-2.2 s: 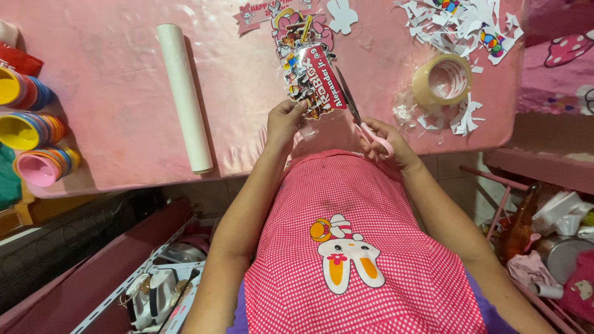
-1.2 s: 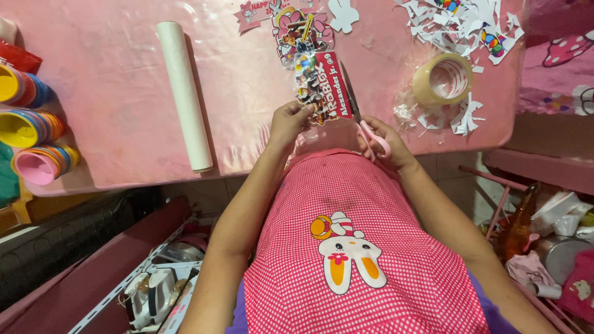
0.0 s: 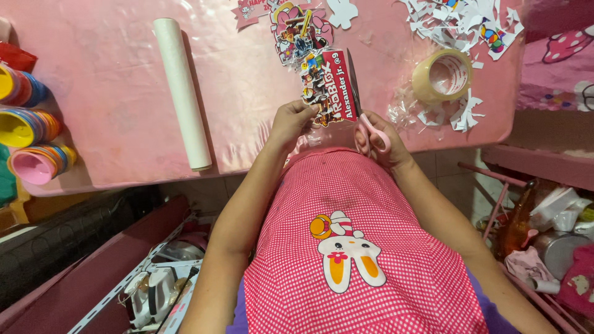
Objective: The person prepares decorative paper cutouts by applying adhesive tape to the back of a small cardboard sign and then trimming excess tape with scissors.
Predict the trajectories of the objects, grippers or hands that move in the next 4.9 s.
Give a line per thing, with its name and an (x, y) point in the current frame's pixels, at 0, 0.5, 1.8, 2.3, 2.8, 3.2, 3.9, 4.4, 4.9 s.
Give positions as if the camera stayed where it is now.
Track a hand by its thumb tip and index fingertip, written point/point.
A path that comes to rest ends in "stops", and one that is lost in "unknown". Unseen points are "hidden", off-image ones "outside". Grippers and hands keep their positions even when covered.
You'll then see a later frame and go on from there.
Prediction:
red Roblox cardboard sign: (329, 86) (332, 89) (333, 92) (336, 96) (332, 94) (324, 103) (321, 105) (324, 103) (318, 86)
pink-handled scissors: (359, 113) (361, 111) (361, 107) (364, 103) (364, 105) (370, 114) (371, 115) (372, 117) (357, 112)
left hand: (318, 107)/(314, 112) (321, 110)/(316, 114) (321, 112)/(319, 114) (324, 114)/(322, 118) (316, 108)/(314, 109) (305, 108)/(302, 100) (304, 111)/(302, 102) (304, 107)/(302, 97) (309, 104)/(301, 107)
right hand: (373, 135)/(356, 113) (377, 129)/(358, 112) (369, 130)/(358, 109) (373, 125)/(358, 103) (372, 128)/(361, 107) (392, 132)/(368, 115) (397, 134)/(370, 117) (392, 137)/(371, 118) (370, 130)/(355, 113)

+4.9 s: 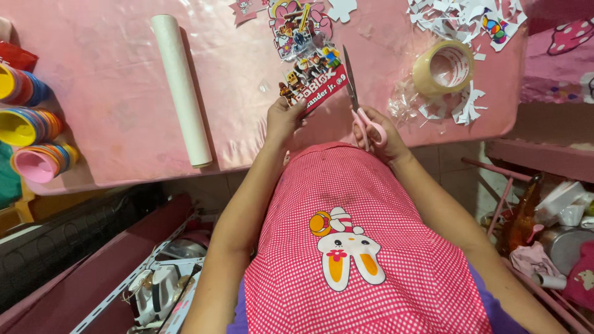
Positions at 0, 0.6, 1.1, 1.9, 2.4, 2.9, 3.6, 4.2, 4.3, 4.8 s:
red Roblox cardboard sign: (316, 81) (321, 84) (314, 84) (318, 88) (319, 86) (325, 87) (341, 90) (350, 82) (349, 83) (330, 83)
pink-handled scissors: (355, 106) (359, 106) (361, 113) (366, 113) (364, 108) (365, 104) (369, 90) (373, 87) (373, 88) (377, 105)
left hand: (307, 99)/(300, 102) (310, 104)/(304, 105) (296, 96)/(289, 88) (299, 98)/(293, 86) (303, 102)/(296, 94) (310, 102)/(302, 94) (332, 112)/(329, 112) (344, 108)/(338, 108) (344, 107)/(336, 107) (313, 93)/(308, 88)
right hand: (369, 123)/(353, 107) (369, 129)/(357, 110) (377, 134)/(360, 114) (394, 134)/(364, 115) (386, 129)/(361, 109) (386, 129)/(361, 106) (383, 118)/(361, 93) (379, 110)/(365, 92) (379, 111)/(366, 91) (390, 131)/(375, 106)

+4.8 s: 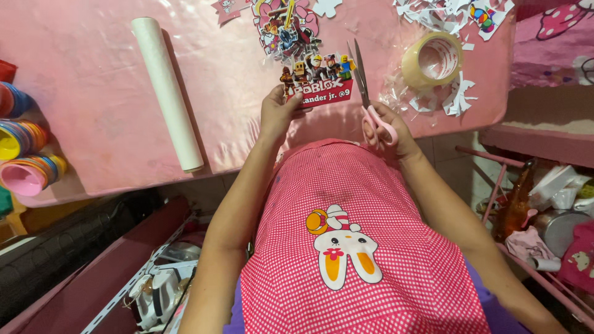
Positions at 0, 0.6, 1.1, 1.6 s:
red Roblox cardboard sign: (317, 82) (317, 85) (316, 86) (305, 70)
pink-handled scissors: (366, 102) (368, 104) (367, 104) (354, 99)
left hand: (301, 93)/(296, 88) (300, 96)/(296, 90) (299, 96)/(296, 90) (291, 83)/(291, 84)
right hand: (380, 129)/(365, 104) (382, 131)/(363, 102) (380, 132)/(364, 104) (361, 127)/(351, 100)

